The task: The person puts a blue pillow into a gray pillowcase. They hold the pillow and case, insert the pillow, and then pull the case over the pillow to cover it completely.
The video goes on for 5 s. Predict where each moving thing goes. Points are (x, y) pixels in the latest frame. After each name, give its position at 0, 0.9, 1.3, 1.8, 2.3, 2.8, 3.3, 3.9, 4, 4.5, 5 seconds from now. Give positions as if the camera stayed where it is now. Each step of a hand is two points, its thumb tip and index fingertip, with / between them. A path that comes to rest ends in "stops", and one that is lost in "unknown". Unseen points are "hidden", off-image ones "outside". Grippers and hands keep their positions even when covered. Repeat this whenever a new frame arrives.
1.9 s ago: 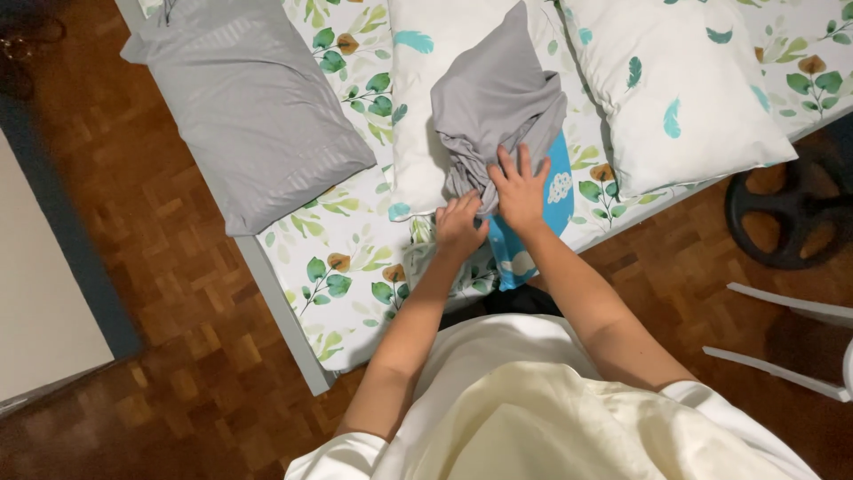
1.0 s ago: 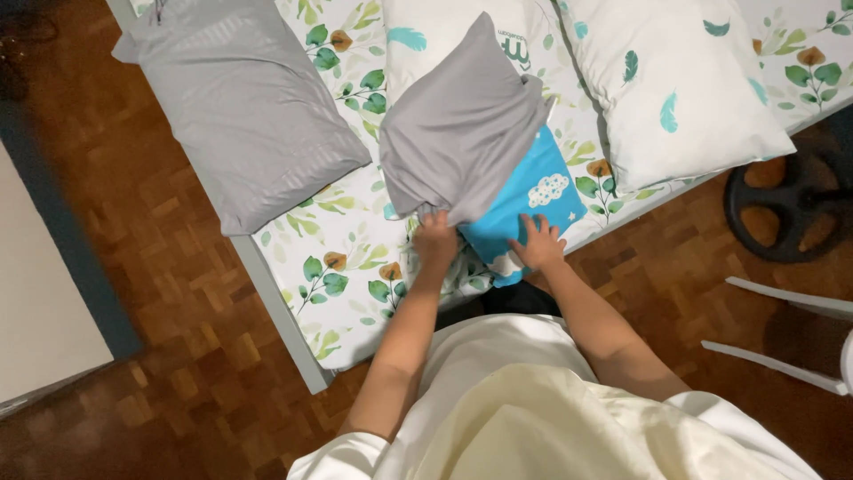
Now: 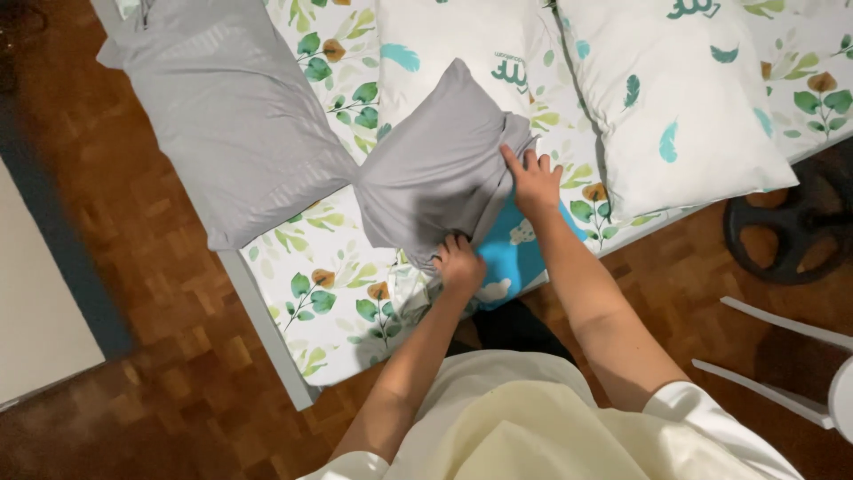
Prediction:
blue pillow with clouds and stars: (510, 240) (485, 243) (480, 250) (463, 261) (475, 257) (480, 261) (488, 299) (469, 311) (468, 312) (469, 323) (478, 323)
gray pillowcase: (437, 167) (413, 173) (403, 183) (382, 201) (386, 210) (384, 207) (379, 202) (365, 225) (364, 227) (364, 243) (370, 249)
left hand: (477, 256)/(461, 239) (445, 232)/(442, 225) (454, 229)/(422, 212) (428, 231)/(406, 213) (431, 250)/(413, 228) (454, 244)/(434, 238) (449, 260)/(432, 246) (427, 277)/(415, 273) (424, 279)/(413, 277) (435, 302)/(420, 295) (445, 305)/(417, 290)
right hand: (521, 176)/(504, 148) (495, 200)/(527, 165) (481, 218)/(502, 209) (472, 280)/(458, 230) (511, 288)/(506, 235) (487, 270)/(495, 250) (450, 263)/(469, 247) (429, 260)/(416, 251) (426, 263)/(419, 259) (448, 300)/(433, 278) (461, 295)/(445, 279)

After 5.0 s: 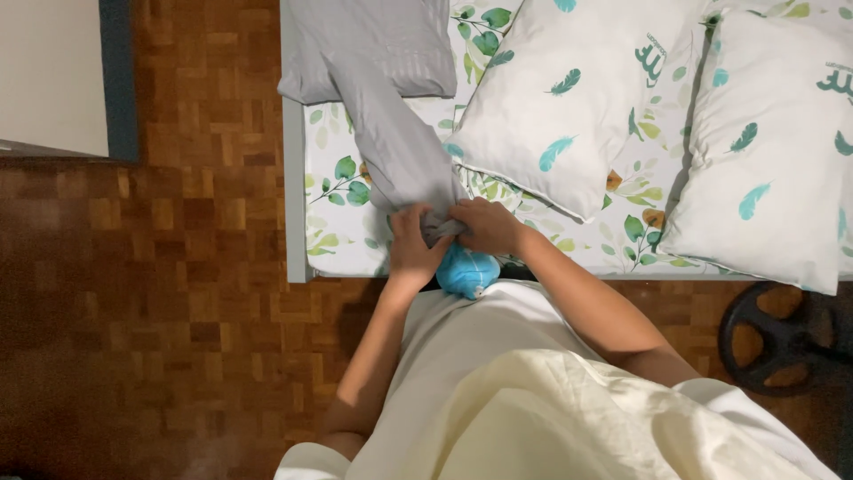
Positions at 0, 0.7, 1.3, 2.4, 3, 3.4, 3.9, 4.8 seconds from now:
blue pillow with clouds and stars: (465, 268) (471, 260) (470, 249) (481, 247) (464, 261) (471, 272) (486, 267) (505, 264)
gray pillowcase: (403, 153) (413, 152) (407, 141) (444, 142) (443, 158) (450, 164) (447, 169) (461, 166)
left hand: (448, 233)/(428, 209) (461, 240)/(456, 238) (457, 240)/(446, 198) (406, 267)/(394, 222) (382, 304)/(371, 255) (446, 284)/(423, 228) (481, 241)/(474, 246) (519, 283)/(494, 240)
right hand: (460, 240)/(452, 220) (477, 287)/(474, 224) (463, 235)/(454, 200) (499, 187)/(489, 174) (484, 208)/(486, 206) (497, 235)/(495, 233) (515, 221)/(498, 203) (543, 206)/(546, 206)

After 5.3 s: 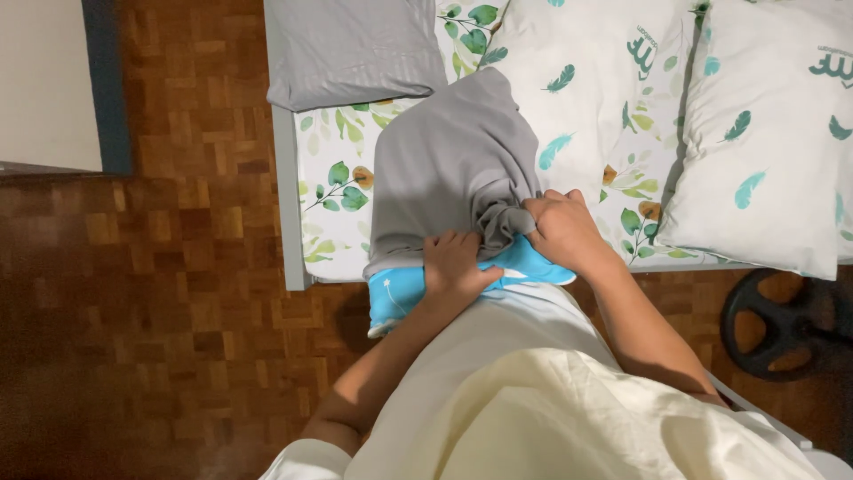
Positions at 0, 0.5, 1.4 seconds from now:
blue pillow with clouds and stars: (480, 271) (415, 281) (438, 216)
gray pillowcase: (450, 171) (452, 160) (434, 118)
left hand: (502, 269)/(475, 252) (443, 234)/(439, 265) (467, 229)/(404, 172)
right hand: (528, 223)/(533, 226) (498, 241)/(492, 225) (439, 179)/(466, 126)

